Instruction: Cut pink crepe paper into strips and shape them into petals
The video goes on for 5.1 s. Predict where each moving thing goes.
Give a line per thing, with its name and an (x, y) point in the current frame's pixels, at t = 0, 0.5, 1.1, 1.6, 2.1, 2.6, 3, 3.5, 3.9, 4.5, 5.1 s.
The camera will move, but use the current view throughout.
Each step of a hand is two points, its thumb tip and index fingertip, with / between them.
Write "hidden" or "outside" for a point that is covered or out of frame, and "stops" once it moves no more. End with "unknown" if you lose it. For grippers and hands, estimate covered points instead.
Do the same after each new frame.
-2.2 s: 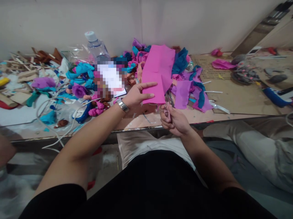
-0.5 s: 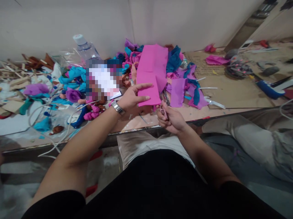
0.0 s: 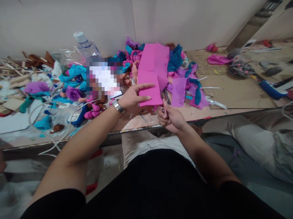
small thread snips: (164, 109) (165, 108) (165, 109) (164, 109) (164, 108) (164, 107) (164, 106) (164, 104) (164, 103) stops
left hand: (153, 99)/(154, 86) (153, 101)/(155, 86) (150, 91)/(151, 81) (151, 94)/(151, 82) (151, 96)/(151, 84) (151, 98)/(153, 85) (151, 97)/(152, 85) (152, 101)/(155, 87) (153, 102)/(155, 89) (153, 99)/(156, 88) (154, 101)/(156, 90)

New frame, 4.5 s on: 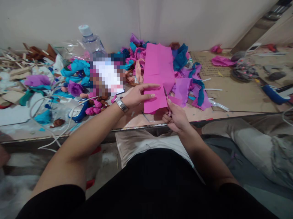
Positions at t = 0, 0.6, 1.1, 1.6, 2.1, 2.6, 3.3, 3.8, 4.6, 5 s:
pink crepe paper sheet: (159, 77) (159, 78) (159, 77) (159, 78) (159, 81) (160, 82) (160, 82) (160, 82) (160, 82) (159, 84)
left hand: (156, 98)/(160, 87) (157, 100)/(159, 89) (157, 100)/(159, 88) (156, 97)/(158, 90) (157, 99)/(160, 94) (157, 100)/(161, 95) (157, 99)/(159, 95) (156, 98)/(160, 94) (156, 93)/(159, 86) (157, 99)/(160, 92)
right hand: (166, 96)/(169, 108) (167, 97)/(168, 108) (171, 95)/(165, 105) (168, 95)/(166, 109) (169, 95)/(166, 111) (169, 96)/(169, 112) (169, 96)/(167, 110) (169, 97)/(167, 111) (169, 97)/(167, 108) (169, 97)/(162, 101)

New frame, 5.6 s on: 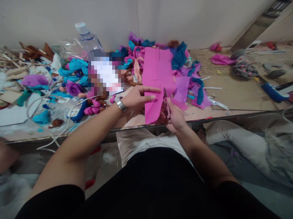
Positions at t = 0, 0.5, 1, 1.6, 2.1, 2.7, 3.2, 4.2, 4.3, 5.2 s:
left hand: (157, 99)/(160, 92) (154, 93)/(158, 93) (153, 92)/(157, 91) (153, 93)/(158, 94) (154, 94)/(158, 94) (154, 94)/(158, 94) (155, 92)/(157, 88) (155, 94)/(157, 90) stops
right hand: (167, 96)/(163, 109) (167, 96)/(163, 107) (167, 97)/(163, 104) stops

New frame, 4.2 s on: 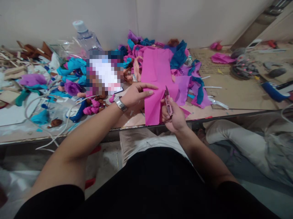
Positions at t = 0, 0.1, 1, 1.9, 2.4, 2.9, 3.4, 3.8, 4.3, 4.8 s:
left hand: (154, 93)/(157, 89) (154, 93)/(157, 89) (155, 95)/(157, 89) (155, 96)/(158, 89) (154, 93)/(156, 86) (153, 94)/(154, 82) (155, 98)/(158, 85) (157, 101)/(160, 86) stops

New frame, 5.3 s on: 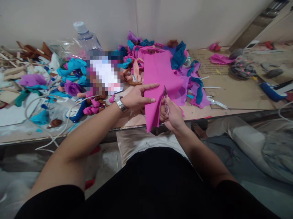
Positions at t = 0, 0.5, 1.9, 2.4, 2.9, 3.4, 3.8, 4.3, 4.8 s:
left hand: (157, 102)/(159, 85) (157, 103)/(159, 85) (156, 106)/(160, 85) (156, 106)/(160, 86) (156, 106)/(161, 87) (156, 105)/(161, 86) (156, 106)/(161, 86) (156, 109)/(163, 87) (156, 109)/(164, 86)
right hand: (167, 94)/(163, 103) (167, 95)/(163, 103) (169, 92)/(161, 100) (170, 91)/(163, 101) (167, 91)/(164, 102) (168, 91)/(165, 102) (168, 91)/(166, 102) (171, 90)/(166, 102) (170, 90)/(169, 105)

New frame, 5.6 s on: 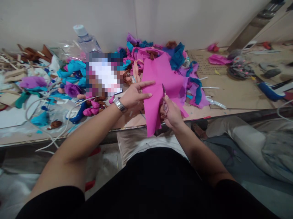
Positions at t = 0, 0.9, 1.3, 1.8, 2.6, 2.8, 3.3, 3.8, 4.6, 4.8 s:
pink crepe paper sheet: (160, 86) (159, 87) (159, 91) stops
left hand: (153, 97)/(155, 83) (146, 98)/(156, 80) (154, 96)/(156, 84) (154, 99)/(156, 81) (151, 95)/(152, 81) (151, 94)/(152, 80) (153, 96)/(153, 79) stops
right hand: (165, 92)/(165, 107) (164, 93)/(161, 103) (164, 96)/(159, 99) (162, 96)/(158, 98) (165, 95)/(160, 98) (164, 96)/(159, 98) (161, 97)/(157, 100) (162, 97)/(159, 104) (161, 96)/(158, 103) (162, 96)/(160, 104)

